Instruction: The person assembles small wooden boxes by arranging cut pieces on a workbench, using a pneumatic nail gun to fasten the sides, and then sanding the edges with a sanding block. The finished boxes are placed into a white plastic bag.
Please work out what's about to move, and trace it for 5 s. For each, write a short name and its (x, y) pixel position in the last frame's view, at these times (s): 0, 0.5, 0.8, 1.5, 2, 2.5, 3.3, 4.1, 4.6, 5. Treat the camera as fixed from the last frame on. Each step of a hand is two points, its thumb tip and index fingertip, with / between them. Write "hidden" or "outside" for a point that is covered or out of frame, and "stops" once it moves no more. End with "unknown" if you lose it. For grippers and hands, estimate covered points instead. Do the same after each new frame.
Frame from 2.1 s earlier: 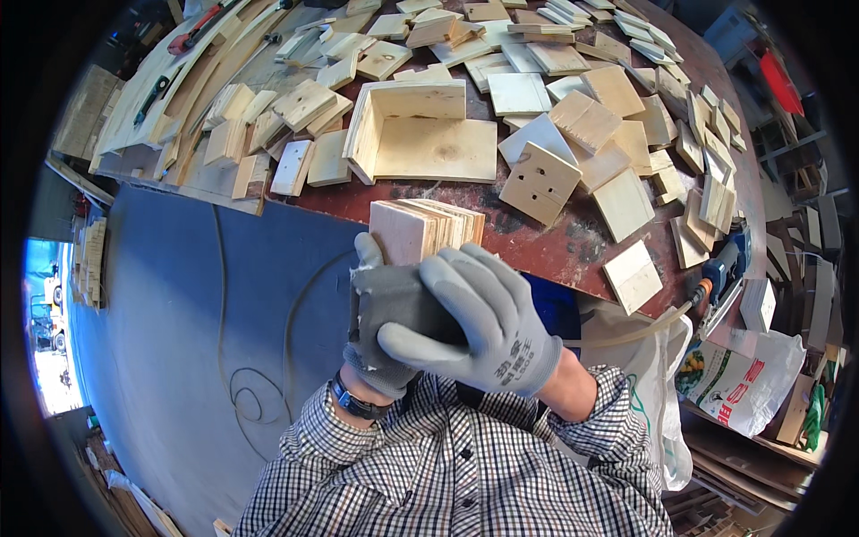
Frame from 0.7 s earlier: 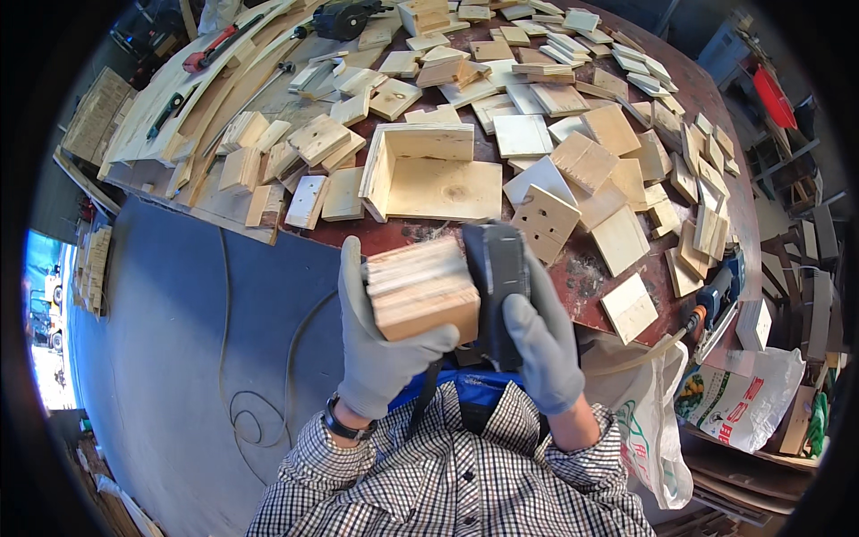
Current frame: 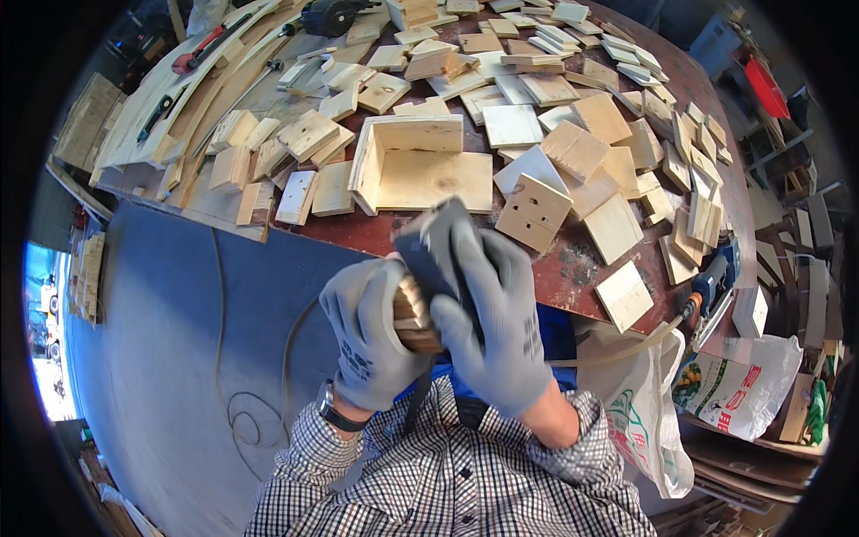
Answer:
layered wooden block: (413, 306) (401, 298) (373, 281) (375, 274) (363, 256) (389, 275) (393, 292) (417, 277) (401, 275) (399, 286)
dark gray sanding block: (443, 262) (432, 248) (490, 307) (490, 274) (468, 318) (515, 225) (478, 169) (482, 282) (465, 306) (477, 250)
left hand: (434, 317)/(396, 265) (407, 338)/(415, 332) (381, 319)/(394, 321) (376, 298)/(329, 240) (391, 283)/(335, 236) (418, 308)/(360, 252) (408, 325)/(375, 263) (445, 376)/(351, 241) (446, 338)/(333, 244) (435, 342)/(348, 246)
right hand: (438, 308)/(464, 236) (425, 298)/(442, 223) (487, 344)/(511, 278) (472, 328)/(519, 244) (445, 364)/(479, 301) (492, 270)/(526, 207) (472, 206)/(497, 147) (459, 320)/(501, 262) (468, 361)/(488, 295) (469, 319)/(492, 235)

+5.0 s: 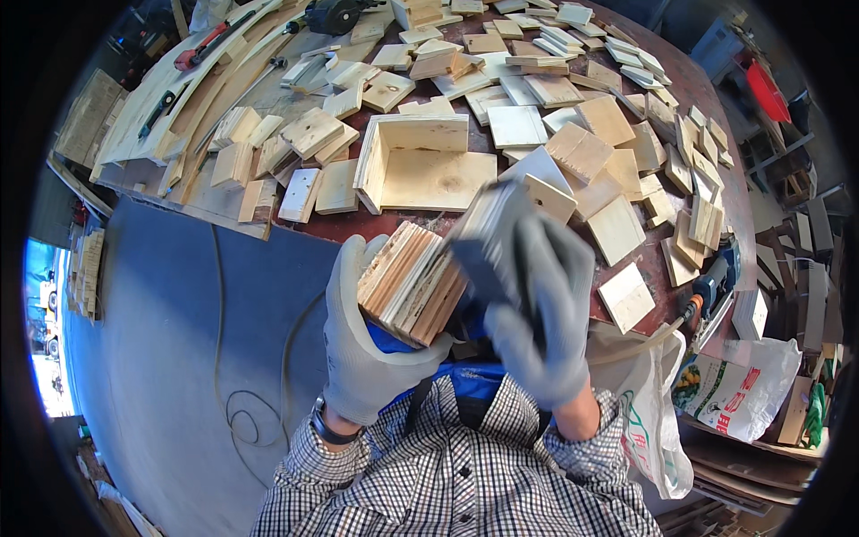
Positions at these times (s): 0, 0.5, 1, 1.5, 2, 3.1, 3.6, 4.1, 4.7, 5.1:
layered wooden block: (411, 283) (389, 323) (417, 327) (599, 381) (670, 437) hidden hidden hidden hidden hidden
dark gray sanding block: (494, 248) (559, 291) (587, 238) (589, 260) stops
left hand: (445, 341)/(361, 240) (363, 357)/(349, 266) (383, 332)/(391, 264) (578, 414)/(559, 301) (621, 399)/(636, 392) (596, 454)/(609, 449) (600, 460)/(615, 457) (375, 346)/(358, 345) (490, 359)/(478, 340) (504, 378)/(490, 355)
right hand: (484, 317)/(510, 233) (547, 326)/(577, 274) (553, 251)/(594, 220) (618, 425)/(629, 341) (657, 455)/(697, 429) (653, 429)/(664, 421) (630, 449)/(630, 436) (662, 428)/(664, 424) (676, 415)/(675, 415) (674, 412)/(672, 410)

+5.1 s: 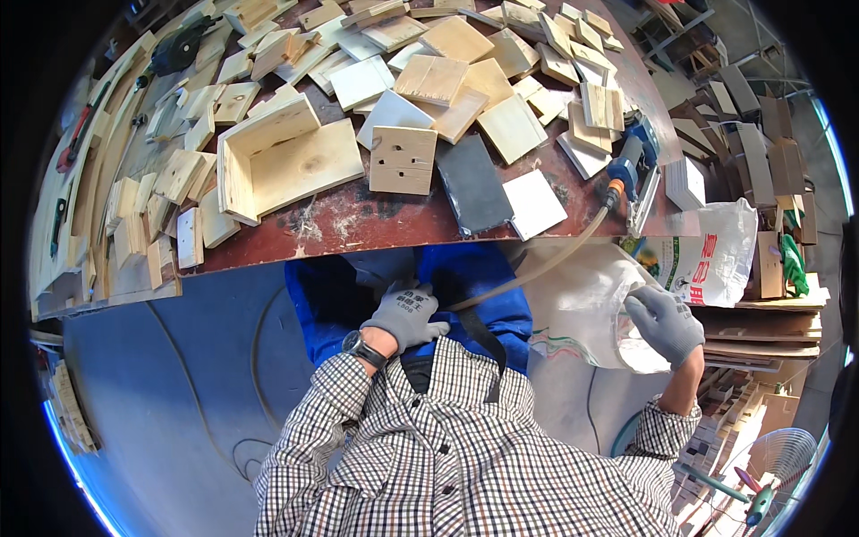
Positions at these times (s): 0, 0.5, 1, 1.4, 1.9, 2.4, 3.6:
white woven plastic bag: (591, 306) (581, 302) (613, 292) (625, 275) stops
three-sided wooden corner jig: (283, 160) (283, 160) (283, 160) (283, 160) (283, 160) (280, 170) (289, 180)
small bunch of square wood pieces: (603, 106) (603, 106) (603, 106) (603, 106) (589, 111) (648, 85) (293, 226)
left hand: (446, 329)/(426, 312) (404, 306)/(395, 315) (381, 328)/(379, 292) (281, 301)/(277, 259) (256, 255)/(233, 205) (252, 232)/(208, 214) (261, 237)/(234, 215)
right hand: (633, 305)/(631, 304) (620, 307)/(617, 310) (623, 295)/(621, 297) (624, 226)/(624, 219) (583, 122)/(609, 107) (693, 103)/(631, 74) (331, 256)/(298, 197)

